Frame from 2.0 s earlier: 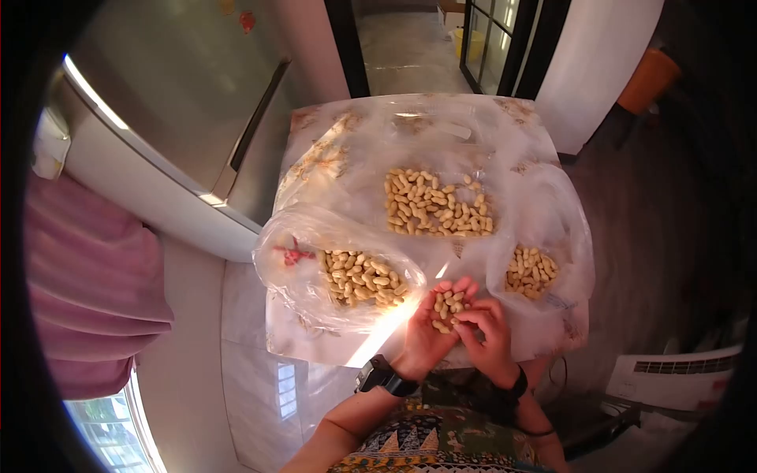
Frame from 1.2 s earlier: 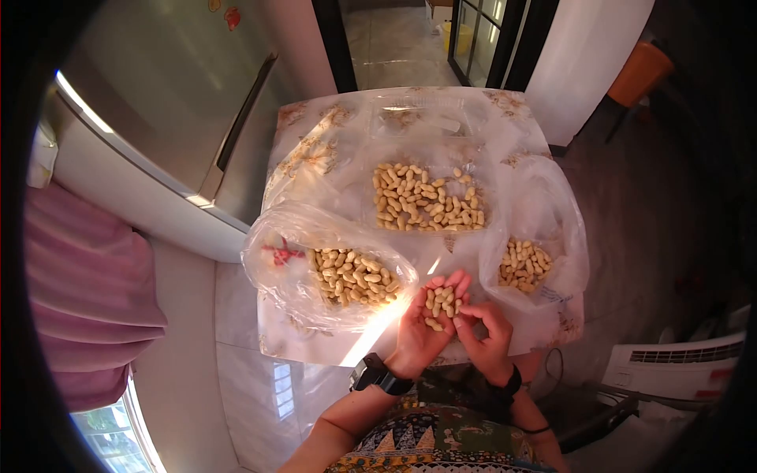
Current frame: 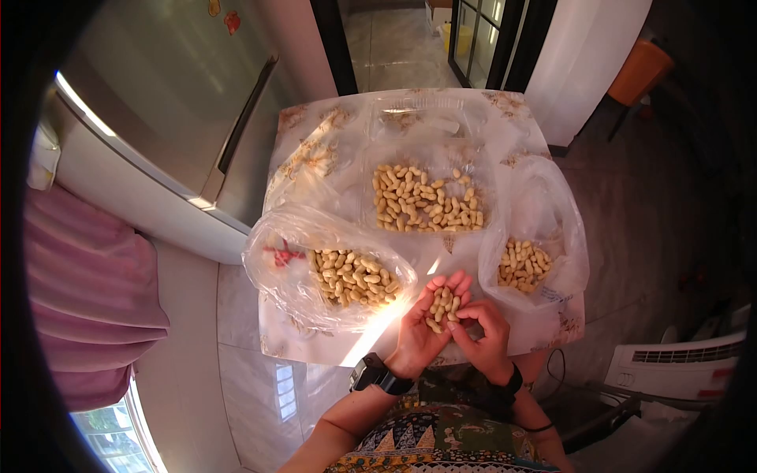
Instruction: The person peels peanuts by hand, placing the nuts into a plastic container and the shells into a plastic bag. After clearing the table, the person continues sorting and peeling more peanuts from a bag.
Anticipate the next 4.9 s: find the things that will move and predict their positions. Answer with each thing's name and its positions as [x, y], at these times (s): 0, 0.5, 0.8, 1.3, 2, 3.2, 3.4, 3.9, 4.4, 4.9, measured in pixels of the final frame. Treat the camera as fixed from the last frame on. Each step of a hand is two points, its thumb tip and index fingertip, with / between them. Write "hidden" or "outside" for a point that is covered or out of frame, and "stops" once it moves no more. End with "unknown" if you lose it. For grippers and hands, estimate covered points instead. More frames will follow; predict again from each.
handful of peanuts: [441, 307] [444, 324] [440, 322] [437, 322] [442, 323] [440, 322] [442, 324] [436, 321] [430, 319] [433, 328]
peanut in shell: [452, 317] [464, 312] [461, 315] [458, 317] [459, 316] [463, 313] [462, 312] [390, 298] hidden hidden
left hand: [427, 290]/[444, 277] [448, 308]/[459, 308] [454, 311]/[460, 309] [452, 311]/[455, 313] [449, 307]/[457, 315] [451, 306]/[452, 317] [445, 303]/[451, 313] [436, 304]/[448, 303] [406, 285]/[444, 291] [422, 289]/[452, 288]
right hand: [453, 323]/[460, 315] [467, 319]/[472, 310] [466, 320]/[471, 310] [462, 318]/[466, 320] [465, 319]/[466, 315] [463, 319]/[467, 311] [462, 320]/[465, 311] [399, 309]/[401, 294] [442, 330]/[448, 308] [442, 327]/[443, 315]

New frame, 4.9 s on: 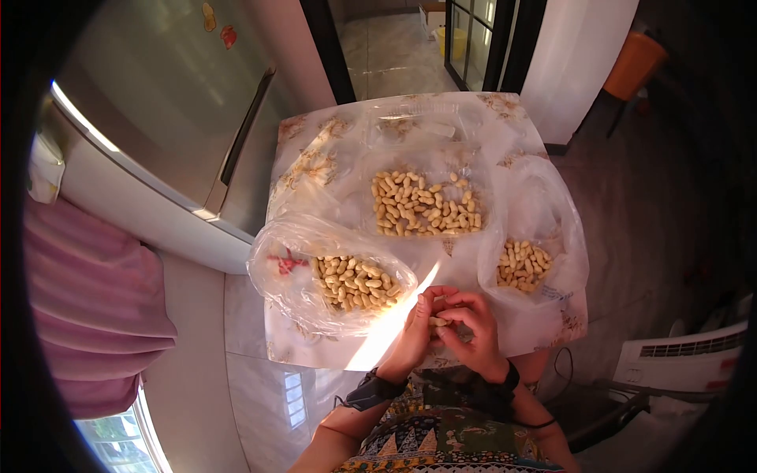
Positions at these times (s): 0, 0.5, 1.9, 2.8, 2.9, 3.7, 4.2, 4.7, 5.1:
handful of peanuts: [434, 330] [440, 325] [433, 313] [433, 312] [433, 312] [430, 312] stops
peanut in shell: [439, 322] [449, 315] [456, 306] [461, 308] [461, 308] [458, 307] [423, 313] hidden hidden
left hand: [421, 292]/[452, 290] [434, 295]/[452, 299] [448, 308]/[450, 299] [453, 309]/[455, 303] [453, 310]/[455, 301] [444, 303]/[450, 297] [440, 308]/[447, 297] stops
right hand: [443, 328]/[443, 317] [453, 322]/[456, 312] [462, 316]/[463, 303] [463, 316]/[467, 301] [462, 314]/[466, 302] [461, 315]/[464, 305] [430, 324]/[431, 315] [424, 321]/[425, 312] [438, 331]/[445, 314]

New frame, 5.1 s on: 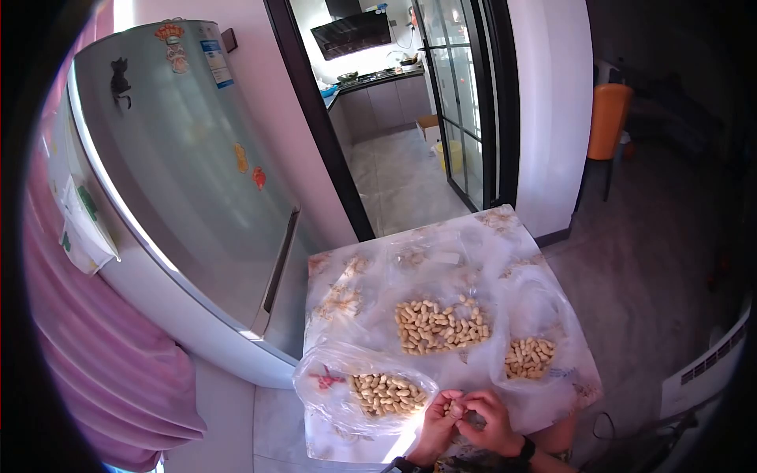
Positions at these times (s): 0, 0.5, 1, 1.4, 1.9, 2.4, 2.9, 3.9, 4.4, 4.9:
peanut in shell: [458, 409] [466, 406] [471, 403] [471, 404] [471, 404] [470, 404] [469, 403] [475, 398] [472, 399] [469, 401]
left hand: [457, 403]/[460, 395] [464, 405]/[464, 395] [462, 403]/[463, 395] [462, 403]/[467, 397] [459, 401]/[465, 400] [462, 407]/[465, 396] [462, 402]/[467, 396] [433, 394]/[459, 383] [460, 401]/[462, 391] [442, 395]/[461, 390]
right hand: [457, 420]/[461, 407] [464, 416]/[468, 408] [471, 407]/[474, 399] stops

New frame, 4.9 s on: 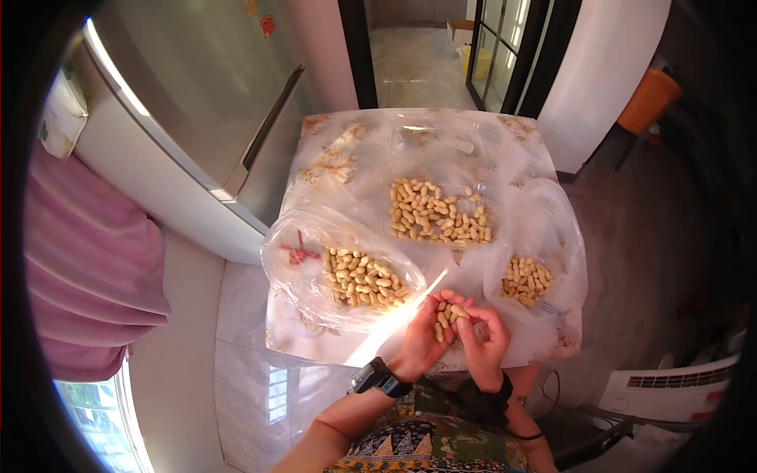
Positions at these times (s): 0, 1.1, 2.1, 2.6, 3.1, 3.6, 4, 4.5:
peanut in shell: hidden hidden [461, 317] [457, 322] [456, 320] [455, 321] [442, 317] hidden
left hand: [429, 297]/[451, 296] [411, 295]/[451, 294] [451, 313]/[459, 305] [452, 315]/[454, 308] [434, 301]/[453, 302] [428, 298]/[453, 302] [423, 299]/[450, 302] [416, 296]/[450, 298]
right hand: [460, 319]/[466, 310] [446, 329]/[453, 320] [466, 322]/[470, 319] [462, 325]/[466, 320] [456, 328]/[462, 321] [455, 329]/[462, 322] [445, 324]/[450, 315] [453, 319]/[455, 313]

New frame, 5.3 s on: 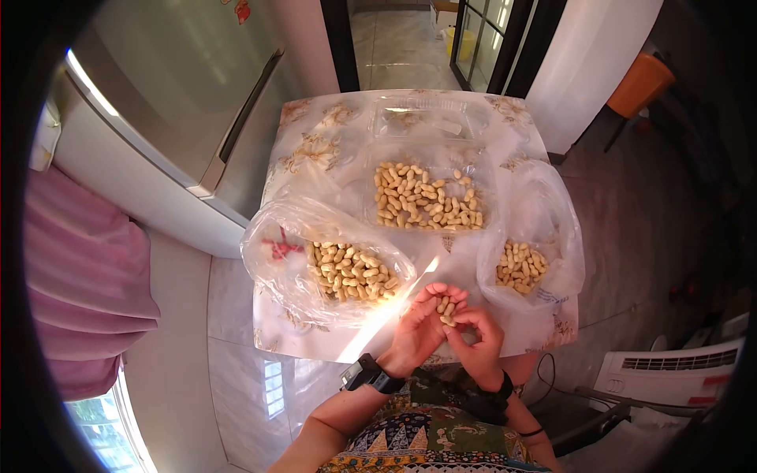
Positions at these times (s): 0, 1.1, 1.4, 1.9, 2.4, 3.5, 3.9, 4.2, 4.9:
left hand: [427, 296]/[446, 289] [417, 290]/[445, 284] [418, 290]/[451, 280] [417, 290]/[450, 280] [420, 290]/[451, 282] [419, 290]/[452, 282] [420, 292]/[452, 282] [419, 291]/[450, 282] [412, 289]/[448, 282]
right hand: [447, 326]/[456, 319] [451, 321]/[456, 302] [447, 320]/[451, 297] [449, 317]/[455, 310] [452, 318]/[459, 307] [449, 319]/[454, 303] [450, 320]/[457, 309] [456, 318]/[460, 308] [448, 305]/[451, 295]

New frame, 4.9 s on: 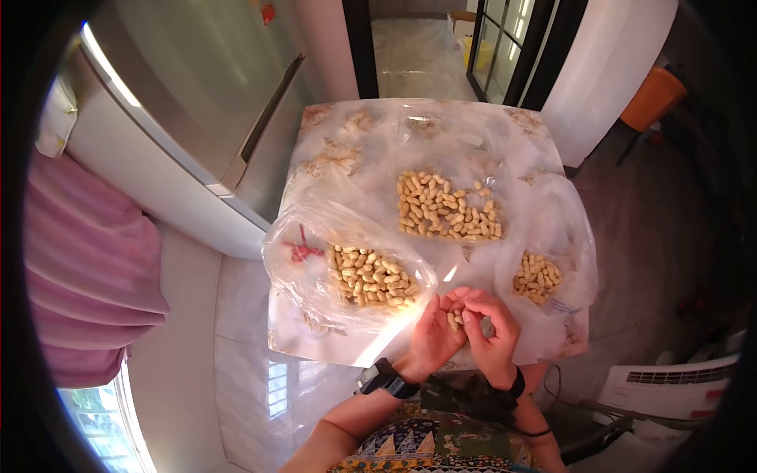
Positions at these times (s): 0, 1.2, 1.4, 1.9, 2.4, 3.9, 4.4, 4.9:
peanut in shell: hidden [469, 317] [471, 316] [475, 318] [444, 321] hidden hidden hidden
left hand: [433, 296]/[467, 290] [434, 295]/[467, 288] [446, 300]/[469, 289] [466, 314]/[471, 298] [444, 301]/[469, 294] [432, 294]/[468, 287] stops
right hand: [467, 312]/[471, 302] [472, 323]/[475, 312] [474, 322]/[478, 312] [477, 321]/[479, 315] [449, 326]/[456, 316] [467, 322]/[470, 315] [455, 331]/[464, 322] [459, 326]/[462, 312]

